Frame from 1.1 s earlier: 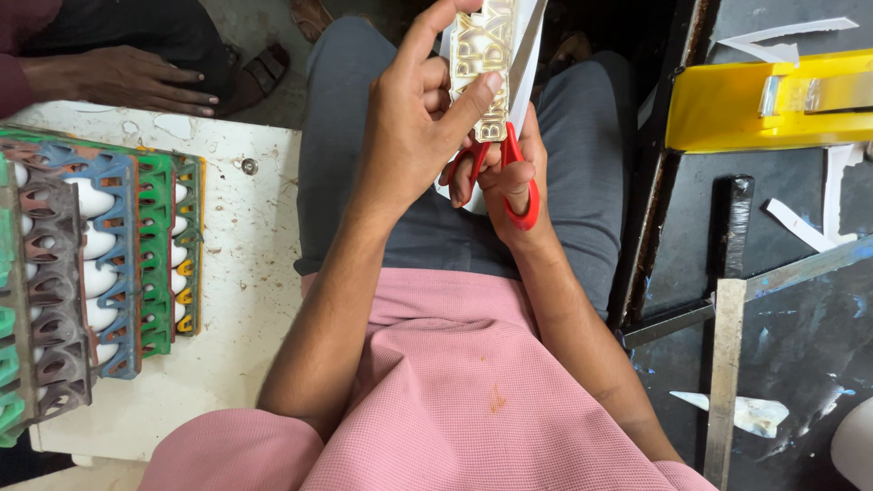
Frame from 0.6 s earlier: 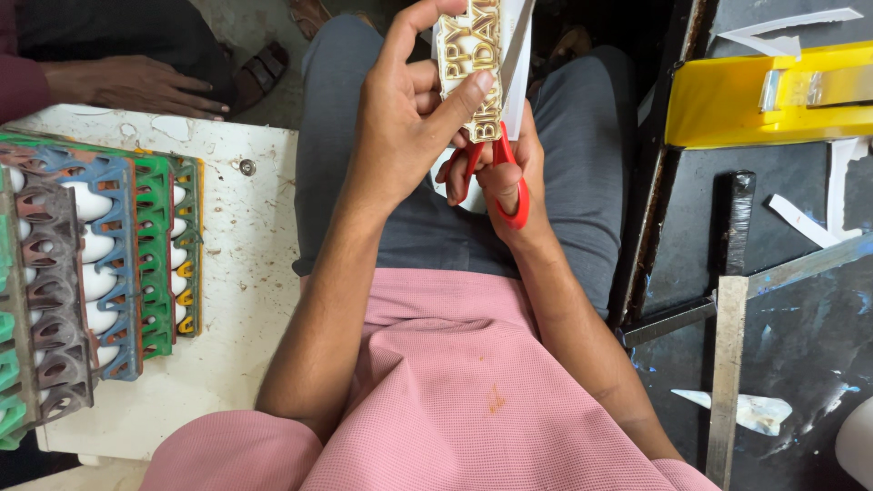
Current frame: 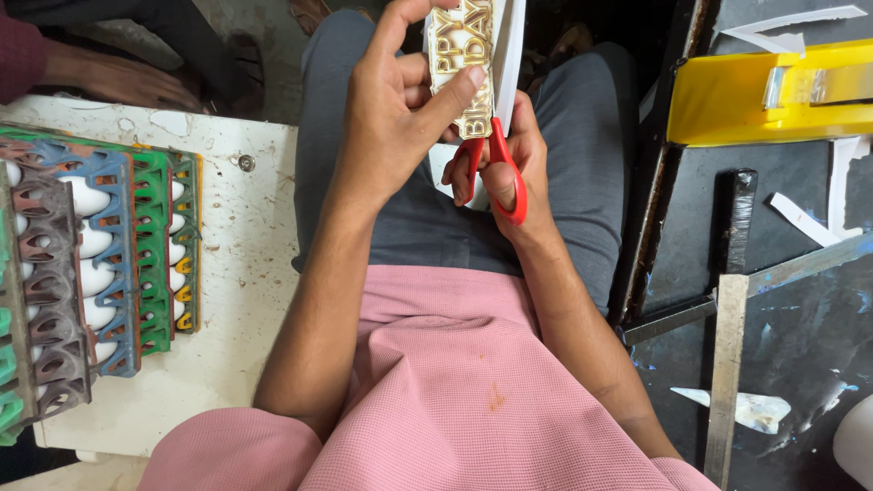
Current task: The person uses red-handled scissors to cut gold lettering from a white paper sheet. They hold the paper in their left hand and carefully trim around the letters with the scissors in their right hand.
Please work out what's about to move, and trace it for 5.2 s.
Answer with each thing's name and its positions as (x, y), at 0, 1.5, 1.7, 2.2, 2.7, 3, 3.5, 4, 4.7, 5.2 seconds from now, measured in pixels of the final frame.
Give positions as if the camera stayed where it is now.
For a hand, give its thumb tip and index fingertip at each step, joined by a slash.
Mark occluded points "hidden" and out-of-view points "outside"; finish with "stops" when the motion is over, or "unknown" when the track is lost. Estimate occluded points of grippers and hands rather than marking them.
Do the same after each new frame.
red-handled scissors: (491, 131) (495, 129) (501, 128) (503, 132) (491, 123) (479, 129) (470, 133) stops
gold Happy Birthday lettering on white paper: (464, 63) (468, 67) (474, 70) (477, 71) (464, 75) (447, 78) (431, 69) (435, 71) (442, 74) (442, 74)
left hand: (475, 72)/(451, 4) (479, 79)/(457, 3) (489, 83)/(467, 5) (490, 87)/(462, 17) (475, 87)/(452, 14) (451, 93)/(434, 11) (424, 77)/(411, 16) (429, 79)/(421, 16) (435, 79)/(428, 20) (435, 83)/(428, 27)
right hand: (506, 182)/(481, 94) (506, 181)/(482, 93) (519, 180)/(480, 94) (506, 176)/(484, 98) (493, 183)/(487, 93) (482, 188)/(480, 96) (482, 195)/(471, 102) (491, 192)/(472, 109) (495, 189)/(473, 114) (496, 190)/(474, 118)

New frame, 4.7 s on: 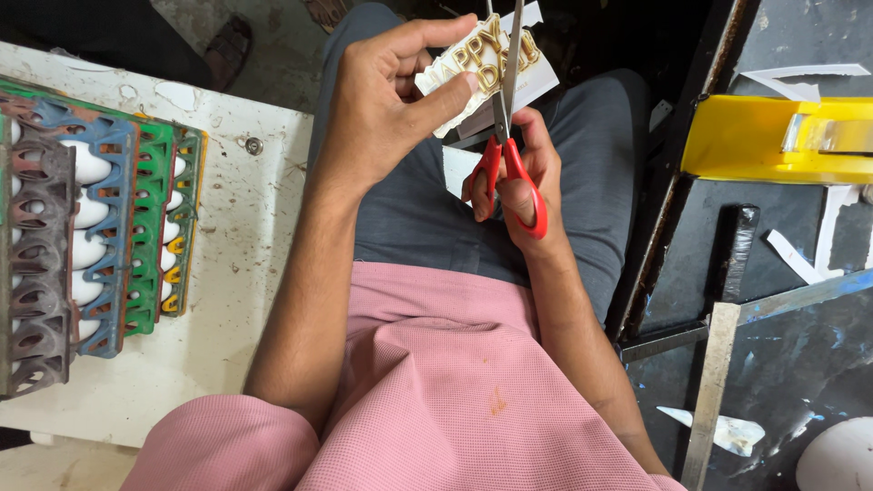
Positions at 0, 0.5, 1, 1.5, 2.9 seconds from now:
red-handled scissors: (502, 138) (502, 139) (517, 131) (534, 130) (517, 124)
gold Happy Birthday lettering on white paper: (479, 72) (479, 73) (493, 85) (513, 89) (497, 81)
left hand: (473, 77)/(473, 17) (471, 80)/(471, 24) (493, 95)/(464, 48) (519, 104)/(479, 64) (495, 91)/(468, 47)
right hand: (521, 191)/(497, 118) (521, 193)/(497, 122) (549, 186)/(499, 110) (552, 182)/(506, 98) (518, 178)/(517, 98)

